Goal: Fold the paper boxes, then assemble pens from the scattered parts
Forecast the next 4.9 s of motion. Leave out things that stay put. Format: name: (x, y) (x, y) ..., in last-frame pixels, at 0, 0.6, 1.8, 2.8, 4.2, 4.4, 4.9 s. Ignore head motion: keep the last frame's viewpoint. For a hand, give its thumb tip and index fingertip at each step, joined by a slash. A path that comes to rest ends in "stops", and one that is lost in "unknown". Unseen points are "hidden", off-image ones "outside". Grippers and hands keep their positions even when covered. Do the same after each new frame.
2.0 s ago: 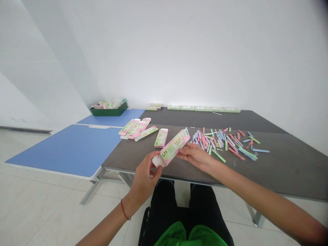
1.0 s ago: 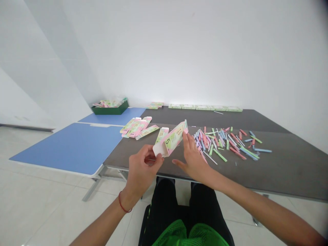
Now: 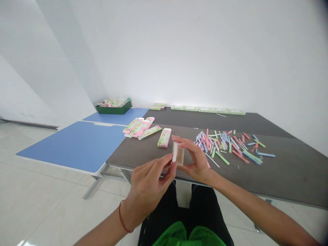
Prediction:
left hand: (174, 166)/(175, 160) (170, 161)/(170, 160) (167, 161)/(171, 148) (169, 159)/(166, 152) (171, 164)/(173, 153) (171, 164)/(171, 151) (171, 165)/(167, 155)
right hand: (173, 167)/(180, 148) (177, 166)/(181, 148) (167, 167)/(171, 142) (167, 164)/(166, 147) (167, 168)/(167, 145) (167, 169)/(167, 146) (165, 171)/(165, 148)

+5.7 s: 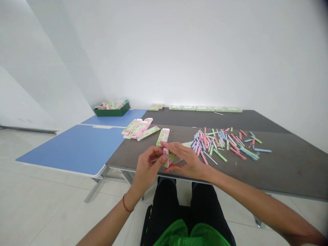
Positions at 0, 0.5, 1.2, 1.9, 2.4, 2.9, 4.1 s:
pink and green paper box: (174, 154) (175, 155) (161, 140) (149, 146) (150, 147) (155, 138) (156, 132)
left hand: (169, 156)/(165, 156) (168, 157)/(169, 156) (153, 156)/(154, 150) (140, 160)/(142, 157) (142, 158)/(145, 155) (148, 147)/(147, 148) (148, 139)/(150, 138)
right hand: (166, 174)/(165, 145) (166, 171)/(166, 143) (180, 163)/(177, 153) (191, 171)/(203, 178) stops

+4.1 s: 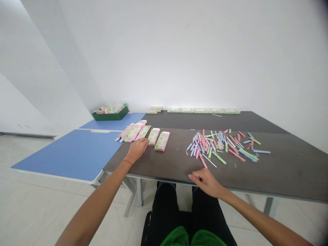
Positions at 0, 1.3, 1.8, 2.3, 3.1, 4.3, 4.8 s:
pink and green paper box: (143, 133) (143, 128) (147, 126) (165, 149) (175, 149) (178, 151) (179, 152)
left hand: (147, 143)/(149, 142) (143, 131)/(142, 130) (140, 127)/(140, 130) (158, 139)/(161, 142) (166, 162)/(167, 145) (174, 167)/(171, 155) (177, 167)/(169, 152)
right hand: (189, 176)/(202, 182) (189, 177)/(202, 183) (190, 175)/(202, 182) (173, 159)/(170, 138) (173, 164)/(173, 143) (183, 155)/(180, 145) (183, 152)/(182, 146)

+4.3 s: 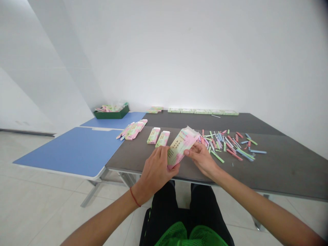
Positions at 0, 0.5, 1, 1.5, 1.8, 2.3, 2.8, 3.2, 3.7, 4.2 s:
pink and green paper box: (180, 147) (181, 148) (180, 153) (184, 151) (187, 151) (185, 152) (169, 148) (169, 148) (168, 152) (179, 150)
left hand: (175, 164)/(172, 152) (177, 164)/(170, 149) (174, 162)/(173, 165) (177, 172)/(172, 171) (177, 172)/(172, 170) (183, 173)/(178, 149) (170, 149)/(175, 153) (160, 143)/(174, 154) (163, 148)/(172, 150) (166, 148)/(169, 148)
right hand: (184, 152)/(181, 142) (184, 149)/(183, 144) (186, 148)/(181, 143) (185, 163)/(177, 144) (185, 164)/(179, 144) (180, 165)/(178, 146) (185, 150)/(185, 143) (175, 173)/(177, 156) (174, 173)/(170, 164) (187, 155)/(182, 148)

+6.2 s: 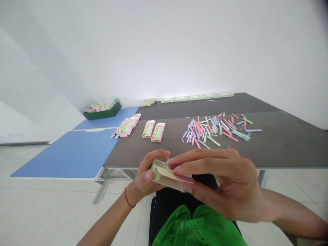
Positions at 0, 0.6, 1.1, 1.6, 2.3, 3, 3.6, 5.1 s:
pink and green paper box: (171, 176) (160, 189) (159, 165) (160, 161) (164, 154) stops
right hand: (183, 185)/(170, 177) (179, 212)/(166, 211) (182, 183)/(169, 191) (179, 165)/(164, 159) (173, 146)/(171, 141) (168, 144)/(168, 143) (169, 146)/(170, 148) (172, 155)/(167, 151)

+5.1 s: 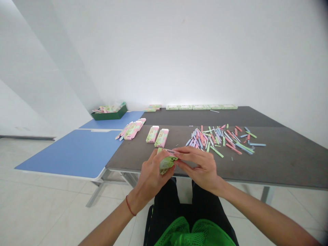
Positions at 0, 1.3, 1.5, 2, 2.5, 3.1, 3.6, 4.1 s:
pink and green paper box: (168, 161) (176, 154) (175, 154) (171, 151) (181, 150) (177, 151) (149, 146) (138, 145)
left hand: (173, 165)/(171, 153) (172, 179)/(172, 166) (173, 179)/(172, 167) (171, 174)/(172, 164) (177, 179)/(184, 171) (172, 178)/(181, 171) (146, 158)/(145, 152) (136, 154)/(134, 149)

